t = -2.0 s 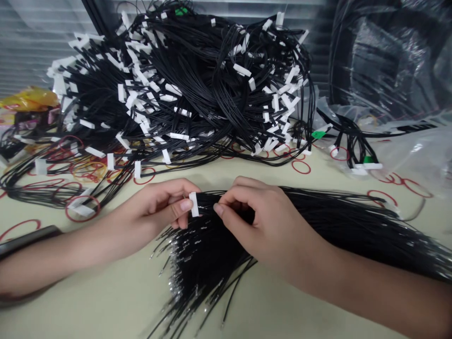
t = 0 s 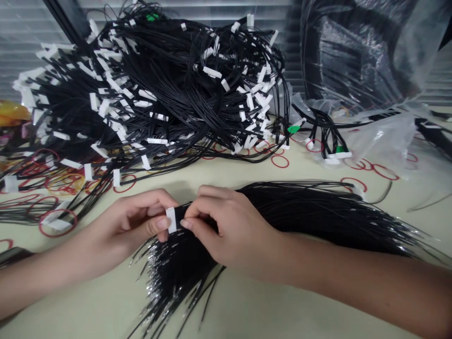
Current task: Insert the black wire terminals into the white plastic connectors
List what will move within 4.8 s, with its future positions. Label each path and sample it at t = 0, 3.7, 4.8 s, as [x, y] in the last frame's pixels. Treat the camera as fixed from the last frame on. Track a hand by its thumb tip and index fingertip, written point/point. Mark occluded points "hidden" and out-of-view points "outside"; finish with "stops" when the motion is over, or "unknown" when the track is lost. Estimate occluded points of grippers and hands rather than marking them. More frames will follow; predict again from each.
white connector with black wires: hidden outside [204, 149]
left hand: [174, 215]/[177, 228] [178, 258]/[186, 204] [153, 169]/[157, 180]
right hand: [187, 217]/[193, 231] outside [270, 126]/[292, 149]

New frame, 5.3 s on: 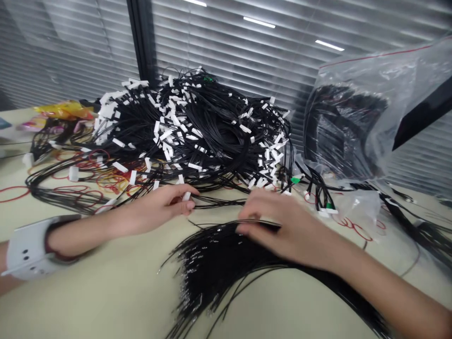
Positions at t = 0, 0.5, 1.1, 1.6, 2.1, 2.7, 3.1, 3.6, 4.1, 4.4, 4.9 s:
white connector with black wires: [188, 197] [190, 196] [198, 208] [198, 209] [196, 210] [197, 211] [198, 211] [198, 214] [199, 216] stops
black wire with metal terminal: hidden hidden [221, 214] [216, 214] [217, 217] [217, 217] [216, 218] [216, 219] stops
left hand: [197, 203]/[200, 200] [200, 203]/[193, 197] [205, 212]/[202, 209] [207, 215]/[204, 210] [204, 215]/[202, 210] [204, 220]/[204, 211] [207, 224]/[207, 211] [205, 220]/[204, 214] [206, 222]/[206, 216] stops
right hand: [242, 224]/[243, 228] [233, 262]/[218, 265] [223, 213]/[224, 222] [219, 213]/[223, 227] [221, 215]/[224, 231] [223, 217]/[223, 231] [221, 219]/[224, 233] stops

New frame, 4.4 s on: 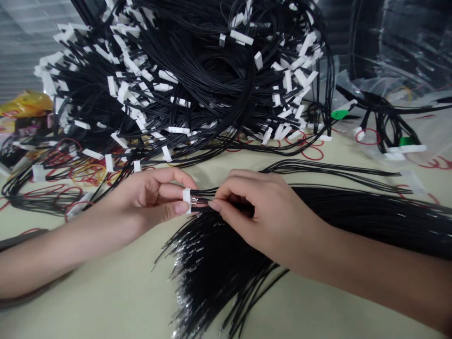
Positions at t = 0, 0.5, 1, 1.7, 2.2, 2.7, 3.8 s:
white connector with black wires: [187, 199] [188, 199] [188, 200] [189, 202] [194, 206] [190, 197] [191, 211]
black wire with metal terminal: [208, 202] [209, 201] [208, 202] [208, 202] [205, 212] hidden hidden
left hand: [199, 205]/[199, 198] [198, 208]/[198, 198] [202, 210]/[200, 194] [203, 208]/[200, 198] [205, 215]/[208, 211] [197, 201]/[201, 192] [196, 197]/[196, 216]
right hand: [218, 198]/[222, 214] [218, 197]/[224, 213] [216, 199]/[222, 215] [216, 198]/[222, 215] [209, 206]/[218, 220] [222, 195]/[226, 209] [219, 192]/[219, 208]

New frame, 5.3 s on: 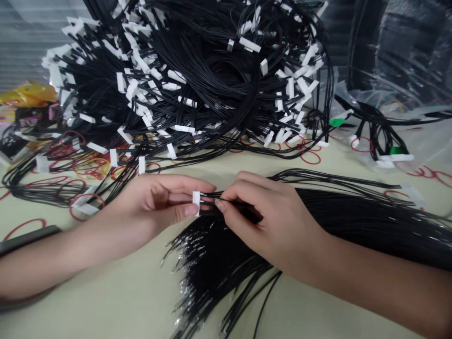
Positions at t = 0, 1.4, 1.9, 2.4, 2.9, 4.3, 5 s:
left hand: [207, 211]/[221, 191] [205, 207]/[208, 193] [206, 217]/[214, 202] [204, 206]/[212, 196] [214, 217]/[218, 202] [204, 204]/[214, 190] [207, 210]/[217, 196]
right hand: [224, 198]/[225, 212] [224, 189]/[218, 199] [223, 189]/[226, 204] [226, 194]/[227, 207] [224, 194]/[225, 211] [232, 193]/[235, 210] [227, 192]/[229, 208]

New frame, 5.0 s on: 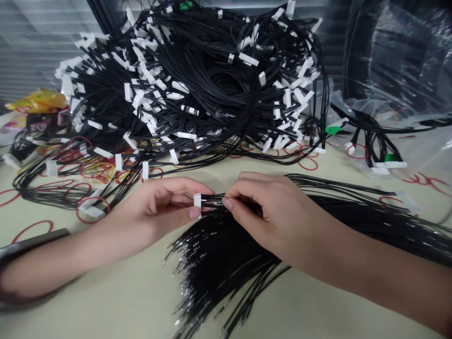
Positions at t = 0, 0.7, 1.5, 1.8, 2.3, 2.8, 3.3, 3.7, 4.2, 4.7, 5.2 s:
white connector with black wires: [198, 202] [199, 208] [195, 191] [195, 190] [200, 198] [201, 200] [202, 201] [201, 201] [203, 208] stops
black wire with metal terminal: hidden hidden [218, 196] [229, 195] [218, 205] [217, 207] [217, 207] [217, 207] [215, 211] [215, 210] [212, 212]
left hand: [207, 213]/[218, 200] [207, 218]/[223, 210] [201, 192]/[211, 182] [202, 192]/[212, 183] [207, 201]/[217, 191] [208, 201]/[218, 192] [213, 203]/[225, 191] [211, 203]/[223, 194] [209, 216]/[224, 203] [207, 208]/[222, 199] [207, 208]/[222, 199]
right hand: [227, 196]/[228, 212] [222, 205]/[225, 220] [222, 195]/[216, 204] [224, 199]/[223, 211] [227, 202]/[220, 201] [226, 205]/[225, 201] [225, 205]/[223, 198] [223, 208]/[225, 200] [223, 208]/[226, 209] [219, 209]/[223, 208] [223, 208]/[218, 221]

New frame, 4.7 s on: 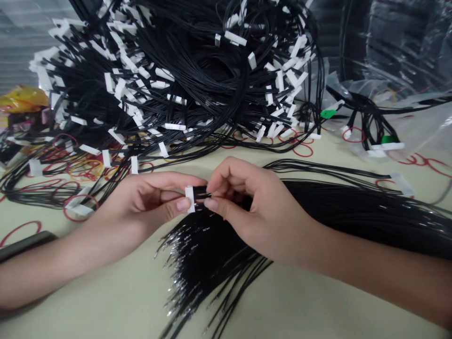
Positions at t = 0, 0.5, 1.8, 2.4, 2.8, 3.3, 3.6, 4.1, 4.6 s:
white connector with black wires: [190, 199] [190, 197] [188, 194] [186, 194] [188, 196] [191, 202] [191, 204] [192, 203] [184, 187]
black wire with metal terminal: [203, 202] [200, 204] [205, 202] [201, 203] [202, 206] [201, 211] [201, 213] [199, 213] hidden
left hand: [196, 201]/[211, 190] [196, 201]/[211, 190] [195, 198]/[207, 183] [198, 201]/[205, 181] [192, 200]/[206, 185] [196, 205]/[212, 189] [197, 209]/[212, 191] [193, 209]/[210, 190] [191, 192]/[201, 177]
right hand: [209, 201]/[211, 200] [212, 199]/[207, 213] [220, 196]/[214, 209] [213, 196]/[208, 209] [216, 201]/[212, 213] [216, 200]/[210, 216] [215, 200]/[211, 215] [215, 199]/[208, 217] [217, 229]/[213, 237]

